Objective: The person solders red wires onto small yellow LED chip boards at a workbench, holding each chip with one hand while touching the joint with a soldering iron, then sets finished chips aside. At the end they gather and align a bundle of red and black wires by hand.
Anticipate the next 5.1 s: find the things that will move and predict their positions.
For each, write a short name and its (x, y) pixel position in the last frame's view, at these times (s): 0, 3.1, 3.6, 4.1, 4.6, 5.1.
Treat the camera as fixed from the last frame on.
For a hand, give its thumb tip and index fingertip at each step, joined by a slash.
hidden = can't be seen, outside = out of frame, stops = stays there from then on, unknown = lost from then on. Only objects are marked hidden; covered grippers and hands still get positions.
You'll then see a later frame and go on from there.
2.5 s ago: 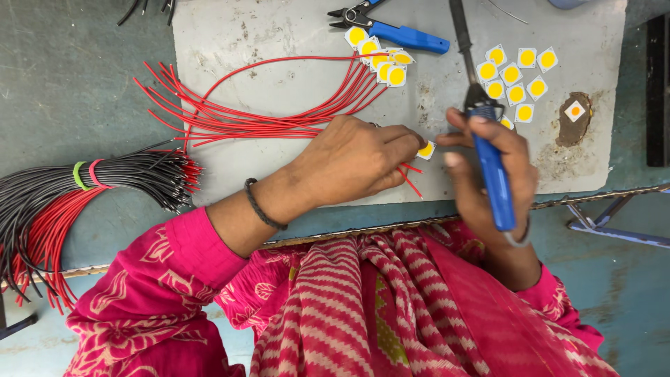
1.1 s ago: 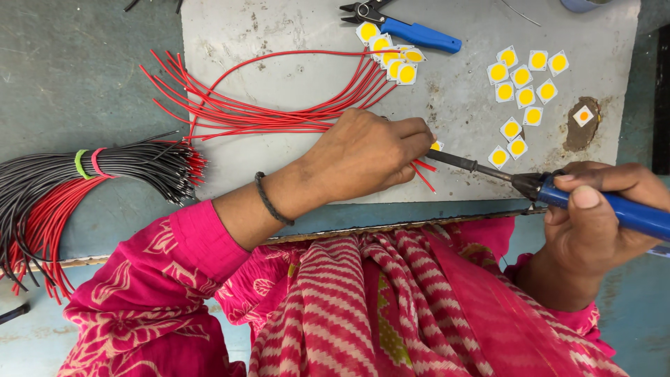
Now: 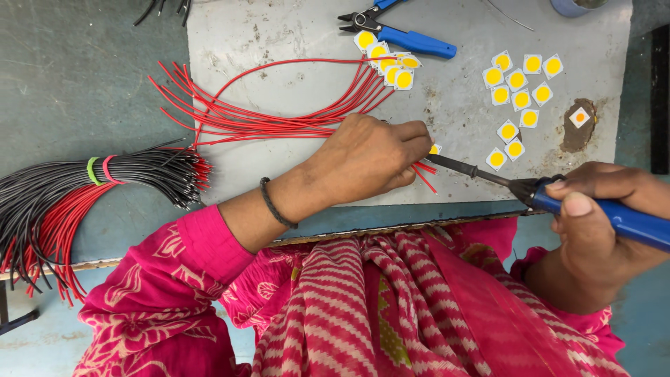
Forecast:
blue soldering iron: (539, 194) hidden (557, 61) (522, 79) (507, 90) (486, 103)
bunch of loose red wires: (298, 126) (315, 93) (288, 110) stops
yellow LED chip: (433, 150) hidden (385, 69) stops
yellow LED chip: (493, 76) (493, 76) (493, 76) (459, 123) (452, 138) (443, 146)
left hand: (408, 166)/(413, 150) (437, 114)/(442, 90) (421, 134)/(415, 122) (415, 136)/(410, 125) (420, 144)/(414, 135) (419, 160)/(424, 142)

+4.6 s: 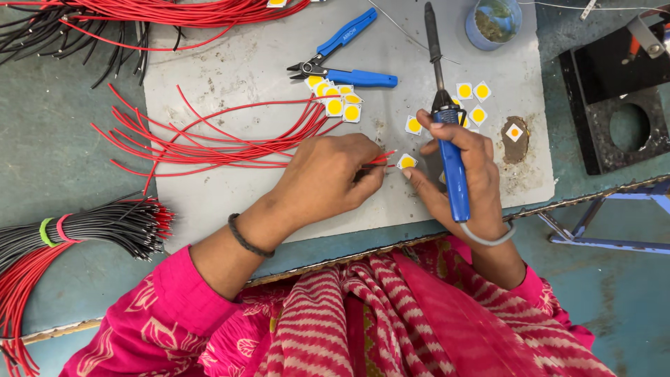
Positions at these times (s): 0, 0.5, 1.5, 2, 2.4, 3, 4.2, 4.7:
blue soldering iron: (446, 115) (430, 128) (521, 189) (511, 196) (503, 204) (506, 199) (506, 203) (536, 188)
bunch of loose red wires: (246, 154) (249, 153) (260, 150) stops
left hand: (378, 171)/(372, 163) (380, 185)/(382, 168) (380, 187)/(382, 172) stops
right hand: (410, 172)/(436, 132) (406, 177)/(424, 144) (558, 181)/(573, 180) (538, 188)/(543, 187) (530, 203)/(534, 192) (536, 196)/(539, 191) (538, 203)/(545, 197) (582, 186)/(581, 181)

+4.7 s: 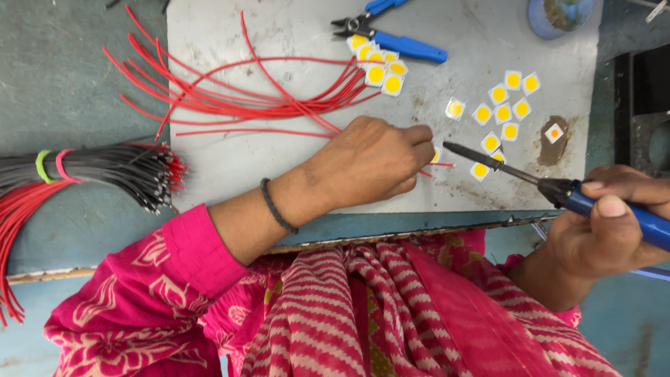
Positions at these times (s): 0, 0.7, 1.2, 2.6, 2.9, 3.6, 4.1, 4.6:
blue soldering iron: (565, 194) (495, 103) (487, 97) outside (668, 242) stops
bunch of loose red wires: (288, 110) (267, 111) (278, 110) (281, 109) (285, 108) (289, 112) stops
yellow LED chip: (434, 156) (426, 42) (417, 74) stops
yellow LED chip: (455, 109) (441, 136) (440, 136) (421, 149) stops
left hand: (406, 169)/(406, 158) (407, 85)/(409, 70) (410, 148)/(409, 138) (399, 159)/(405, 143) (400, 160)/(401, 147) (399, 159)/(405, 146) stops
right hand: (618, 199)/(614, 194) (468, 142)/(490, 110) (435, 145)/(477, 108) outside outside outside stops

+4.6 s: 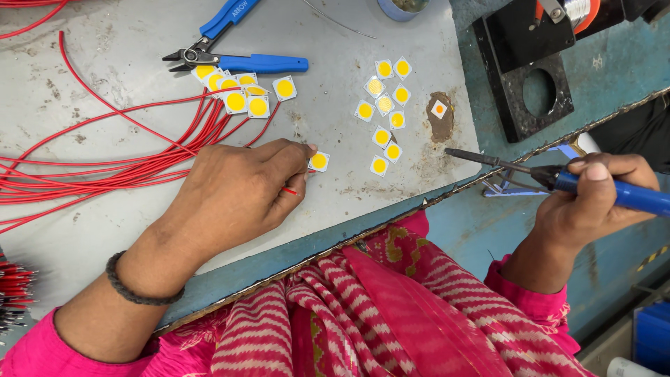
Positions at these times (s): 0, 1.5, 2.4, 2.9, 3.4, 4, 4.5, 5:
blue soldering iron: (559, 179) (549, 185) (562, 164) (556, 167) (553, 175) (559, 173) (567, 167) (563, 163)
right hand: (600, 169)/(595, 173) (580, 179)/(584, 180) (605, 151)/(596, 159) (598, 153)/(591, 166) (595, 162)/(590, 173) (603, 161)/(593, 171) (613, 159)/(600, 167) (609, 154)/(597, 163)

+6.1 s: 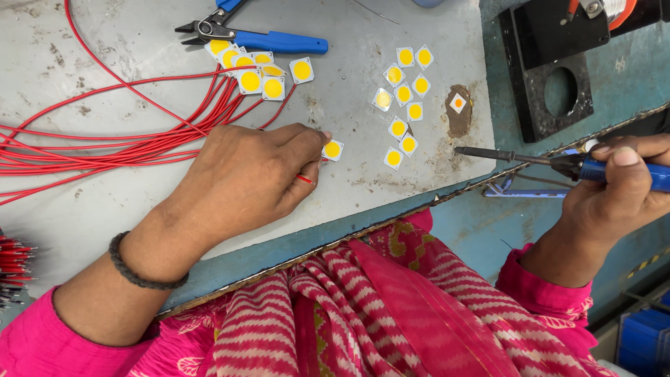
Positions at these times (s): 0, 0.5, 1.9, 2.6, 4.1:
blue soldering iron: (577, 167) (574, 168) (568, 142) (495, 149) (446, 173)
yellow LED chip: (332, 150) (332, 150) (334, 147) (335, 146) (342, 141)
right hand: (625, 160)/(612, 170) (617, 156)/(609, 168) (596, 137)/(570, 146) (539, 145)/(514, 153) (471, 166)/(467, 161)

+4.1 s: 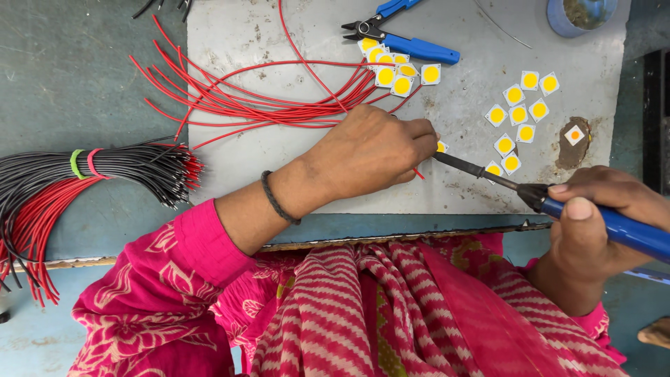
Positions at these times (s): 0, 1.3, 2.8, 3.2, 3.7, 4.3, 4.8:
blue soldering iron: (544, 200) (537, 136) (599, 171) (571, 207) (555, 202) (558, 210) (544, 213)
bunch of loose red wires: (298, 114) (282, 116) (287, 115) stops
yellow LED chip: (441, 148) (454, 80) (445, 75) stops
yellow LED chip: (505, 146) (481, 146) (444, 157) stops
left hand: (409, 157)/(410, 148) (427, 122)/(433, 108) (415, 171)/(424, 155) (415, 168)/(417, 155) stops
right hand: (577, 197)/(571, 194) (500, 167)/(522, 151) (624, 211)/(638, 166) (621, 209)/(625, 209) (593, 195)/(594, 195) (588, 212)/(588, 205) (568, 216)/(569, 207)

